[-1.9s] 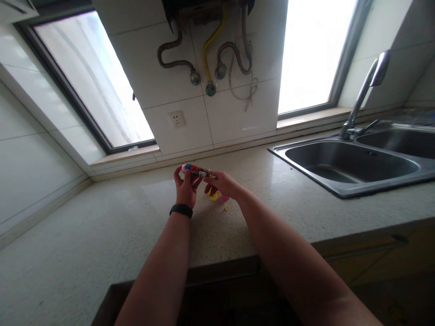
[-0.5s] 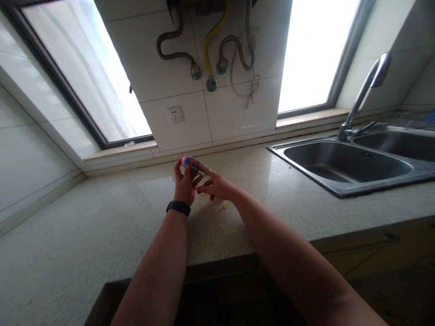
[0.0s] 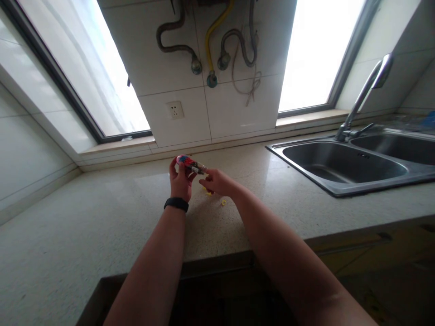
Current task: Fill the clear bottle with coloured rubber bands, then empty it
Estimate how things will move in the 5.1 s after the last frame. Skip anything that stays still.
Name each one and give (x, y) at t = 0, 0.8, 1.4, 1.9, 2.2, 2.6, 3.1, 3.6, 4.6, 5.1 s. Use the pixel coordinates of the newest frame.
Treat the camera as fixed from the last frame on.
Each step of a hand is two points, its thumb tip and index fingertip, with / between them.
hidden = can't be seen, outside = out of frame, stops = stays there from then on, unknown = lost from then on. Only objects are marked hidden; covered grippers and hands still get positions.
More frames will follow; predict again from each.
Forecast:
right hand: (200, 183)/(195, 174) (203, 177)/(200, 177) (202, 174)/(201, 171) (202, 174)/(204, 172) (204, 173)/(206, 172) (210, 178)/(210, 177) (214, 177)/(210, 177) (213, 173)/(210, 173) (212, 173)/(211, 173) (201, 185)/(198, 164)

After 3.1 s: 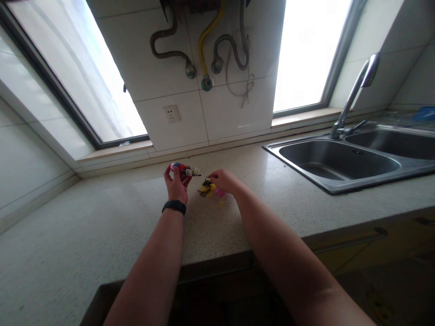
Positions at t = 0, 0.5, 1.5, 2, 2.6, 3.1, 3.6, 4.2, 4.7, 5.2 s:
clear plastic bottle: (184, 169) (184, 170) (185, 170) (188, 167) (191, 166) (188, 165) (187, 166) (186, 166) (185, 169) (193, 169)
bunch of coloured rubber bands: (184, 169) (184, 170) (185, 169) (187, 166) (189, 165) (186, 165) (187, 166) (186, 165) (184, 168) (192, 168)
left hand: (176, 167)/(172, 166) (176, 166)/(173, 166) (177, 166)/(175, 166) (181, 165)/(180, 164) (187, 166)/(183, 163) (182, 165)/(178, 162) (182, 166)/(176, 162) (183, 166)/(175, 162) (189, 167)/(185, 163) (198, 168)/(195, 164)
right hand: (211, 179)/(208, 179) (210, 174)/(207, 175) (209, 175)/(209, 175) (199, 187)/(195, 167) (198, 187)/(196, 166) (204, 182)/(195, 166) (202, 178)/(196, 171) (203, 177)/(203, 174) (206, 179)/(206, 179) (202, 171)/(200, 166)

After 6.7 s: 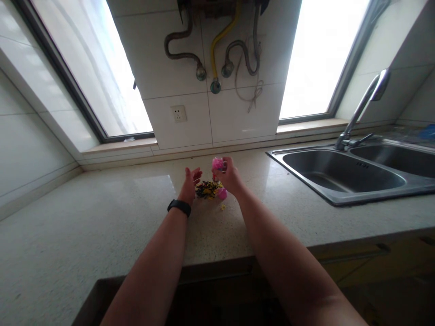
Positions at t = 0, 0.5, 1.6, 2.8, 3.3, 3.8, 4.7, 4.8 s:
left hand: (186, 168)/(201, 169) (197, 170)/(200, 176) (203, 172)/(205, 171) (209, 180)/(206, 185) (206, 176)/(208, 174) (208, 182)/(210, 166) (208, 180)/(212, 176) (209, 180)/(212, 176)
right hand: (213, 169)/(220, 159) (223, 156)/(228, 158) (218, 159)/(223, 159) (224, 157)/(230, 159) (226, 157)/(231, 160) (222, 157)/(225, 161) stops

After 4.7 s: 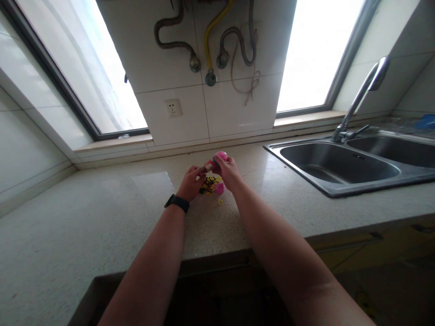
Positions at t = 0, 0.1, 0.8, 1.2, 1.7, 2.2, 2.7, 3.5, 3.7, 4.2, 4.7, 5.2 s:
bunch of coloured rubber bands: (218, 160) (219, 160) (219, 161) (213, 167) (209, 182) stops
right hand: (216, 154)/(222, 158) (217, 154)/(222, 158) (219, 155)/(225, 157) (211, 162)/(217, 151) (210, 163)/(216, 152) (213, 161)/(219, 151) (216, 159)/(222, 150) (212, 160)/(218, 147) stops

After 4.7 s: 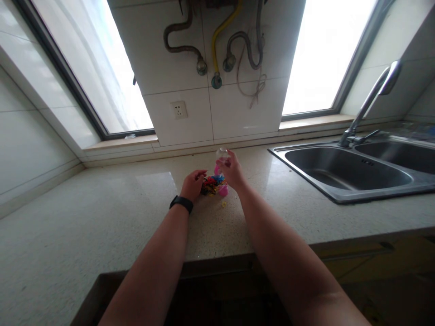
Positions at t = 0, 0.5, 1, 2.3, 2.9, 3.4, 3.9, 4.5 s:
left hand: (203, 176)/(207, 172) (203, 176)/(207, 172) (203, 175)/(207, 172) (213, 174)/(212, 173) (212, 172)/(211, 178) (211, 172)/(210, 177) (209, 175)/(208, 177) (208, 181)/(207, 180)
right hand: (217, 161)/(224, 149) (217, 161)/(224, 148) (213, 163)/(219, 149) (226, 154)/(231, 152) (222, 155)/(227, 152) (225, 154)/(230, 152) (230, 153)/(235, 152) (218, 159)/(226, 146)

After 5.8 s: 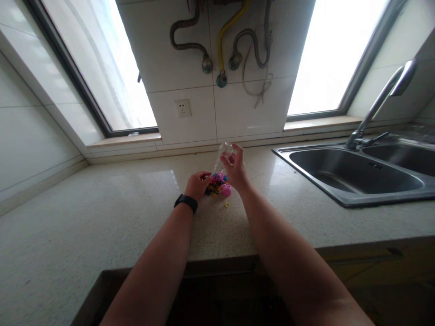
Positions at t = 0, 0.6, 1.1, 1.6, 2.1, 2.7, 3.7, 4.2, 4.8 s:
clear plastic bottle: (230, 155) (236, 154) (241, 153) (227, 160) (221, 159) (198, 170) (181, 169) (173, 168) (173, 168)
bunch of coloured rubber bands: (217, 183) (217, 183) (217, 183) (217, 183) (217, 183) (217, 183) (217, 183) (217, 183) (203, 176)
pink bottle cap: (226, 191) (226, 190) (213, 173) (200, 166) (174, 169) (164, 177) stops
left hand: (212, 177)/(212, 176) (227, 195)/(227, 182) (217, 173)/(217, 170) (199, 165)/(200, 160) (177, 166)/(175, 167) (170, 177)/(169, 173) (169, 178)/(165, 170) (163, 173)/(160, 169) (166, 173)/(165, 172)

